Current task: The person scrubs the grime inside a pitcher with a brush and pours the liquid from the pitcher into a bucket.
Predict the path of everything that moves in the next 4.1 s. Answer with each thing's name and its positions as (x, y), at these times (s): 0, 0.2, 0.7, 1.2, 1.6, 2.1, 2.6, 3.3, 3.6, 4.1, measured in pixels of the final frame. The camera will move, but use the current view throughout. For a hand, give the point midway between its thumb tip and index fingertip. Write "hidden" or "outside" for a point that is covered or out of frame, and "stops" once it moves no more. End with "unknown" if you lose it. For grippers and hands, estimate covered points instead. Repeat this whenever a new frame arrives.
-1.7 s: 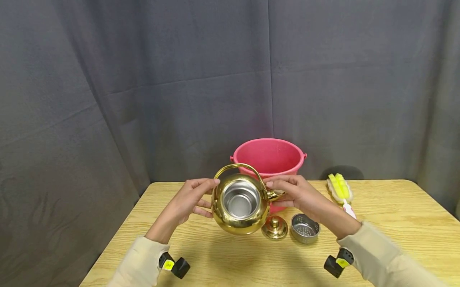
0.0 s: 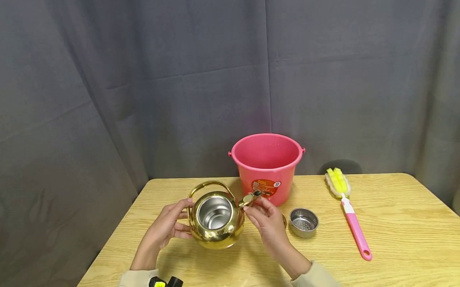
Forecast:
left hand: (198, 199) (197, 201) (195, 204) (195, 205) (194, 205) (192, 206) (192, 206) (193, 207) (194, 206) (196, 205)
right hand: (247, 200) (245, 202) (242, 206) (239, 205) (241, 199) (241, 195) (239, 192) (242, 190) stops

